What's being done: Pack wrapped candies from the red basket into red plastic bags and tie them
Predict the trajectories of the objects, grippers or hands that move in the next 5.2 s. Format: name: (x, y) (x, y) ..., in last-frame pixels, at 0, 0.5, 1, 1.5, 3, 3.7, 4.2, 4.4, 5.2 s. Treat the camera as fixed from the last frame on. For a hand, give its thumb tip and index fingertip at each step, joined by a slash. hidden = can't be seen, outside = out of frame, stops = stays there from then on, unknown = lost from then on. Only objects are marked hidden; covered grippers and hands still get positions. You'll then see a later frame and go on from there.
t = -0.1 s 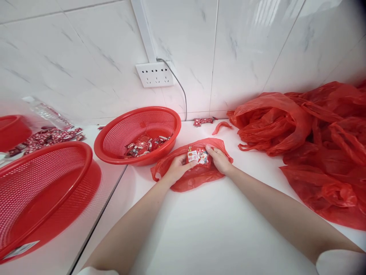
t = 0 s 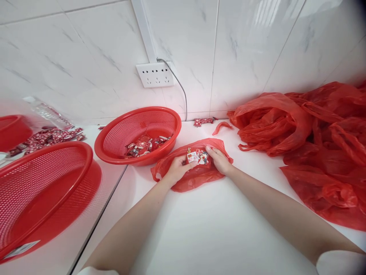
red and white wrapped candy: hidden hidden hidden hidden hidden (136, 135) (173, 146) (194, 154) (189, 167)
left hand: (199, 163)/(198, 159) (197, 162)/(195, 159) (196, 161)/(196, 158) (196, 163)/(194, 167) (151, 160)/(149, 147) (141, 138)/(136, 143) (173, 137)/(171, 146) (192, 154)/(190, 155) (143, 138)/(144, 139)
right hand: (205, 146)/(198, 155) (198, 160)/(195, 160) (199, 157)/(196, 162) (199, 155)/(194, 158) (185, 187)/(182, 183) (188, 178)/(186, 178) (190, 175)/(185, 171) (195, 162)/(190, 160) (190, 170)/(187, 169)

